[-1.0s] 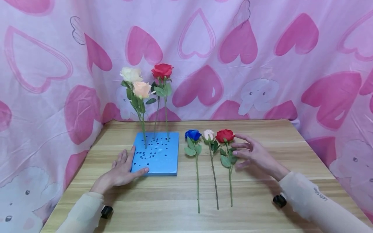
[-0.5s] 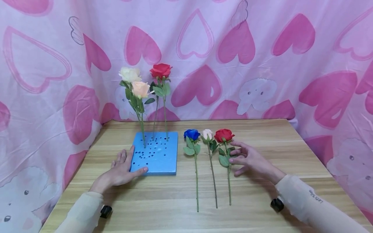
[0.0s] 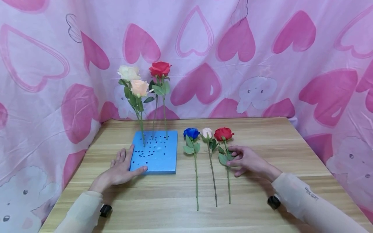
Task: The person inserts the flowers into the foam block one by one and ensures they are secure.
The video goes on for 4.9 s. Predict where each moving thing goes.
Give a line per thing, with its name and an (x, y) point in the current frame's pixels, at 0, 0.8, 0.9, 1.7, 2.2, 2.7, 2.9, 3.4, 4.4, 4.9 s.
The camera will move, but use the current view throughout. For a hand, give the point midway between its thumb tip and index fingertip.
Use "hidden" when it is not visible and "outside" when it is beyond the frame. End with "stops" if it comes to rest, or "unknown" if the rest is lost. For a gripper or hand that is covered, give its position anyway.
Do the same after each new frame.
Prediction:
red artificial rose: (226, 154) (226, 154) (226, 153) (232, 142) (231, 121) (223, 110) (218, 109) (203, 107) (173, 106) (159, 108)
right hand: (228, 157) (227, 159) (227, 159) (233, 148) (231, 127) (222, 117) (216, 115) (202, 113) (172, 111) (159, 114)

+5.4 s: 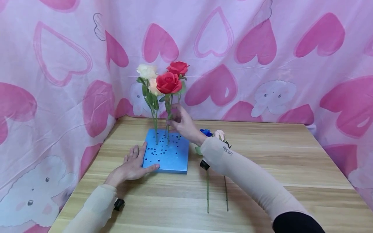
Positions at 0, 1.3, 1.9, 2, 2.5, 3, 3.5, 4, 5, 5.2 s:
right hand: (167, 115) (165, 118) (167, 117) (168, 117) (176, 116) (184, 115) (200, 111) (218, 110) (229, 127) (230, 132)

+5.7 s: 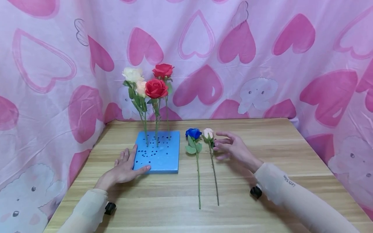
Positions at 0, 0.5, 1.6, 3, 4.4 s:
pale pink artificial rose: (212, 156) (212, 156) (215, 156) (206, 125) (182, 108)
right hand: (218, 140) (215, 149) (215, 157) (206, 126) (181, 111)

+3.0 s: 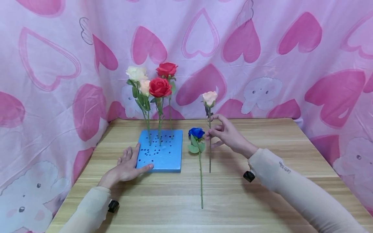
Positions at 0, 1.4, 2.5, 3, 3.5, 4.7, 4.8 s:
pale pink artificial rose: (210, 124) (186, 107) (172, 106) (172, 107) (172, 107) stops
right hand: (210, 125) (185, 110) (172, 108) (170, 111) (172, 111) (183, 110) (184, 110)

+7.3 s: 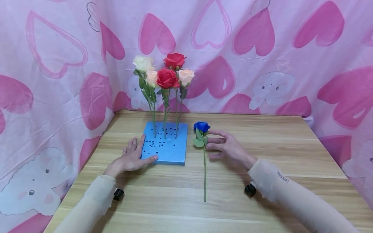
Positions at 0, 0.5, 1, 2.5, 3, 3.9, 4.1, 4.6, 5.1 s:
blue artificial rose: (204, 147) (204, 147) (205, 147) (206, 144) (212, 133) (217, 117) (219, 112) (220, 105) (215, 96)
right hand: (211, 139) (207, 147) (205, 152) (207, 150) (212, 140) (216, 125) (217, 122) (218, 115) (212, 107)

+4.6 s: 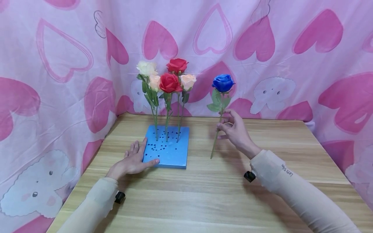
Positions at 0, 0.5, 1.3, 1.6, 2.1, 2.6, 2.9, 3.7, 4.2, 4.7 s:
blue artificial rose: (221, 108) (217, 100) (195, 95) (182, 95) (161, 99) (154, 103) (155, 107) (151, 107) (154, 107) (151, 108)
right hand: (219, 119) (213, 110) (193, 106) (180, 107) (161, 112) (155, 114) (154, 115) (151, 118) (150, 121) (148, 124)

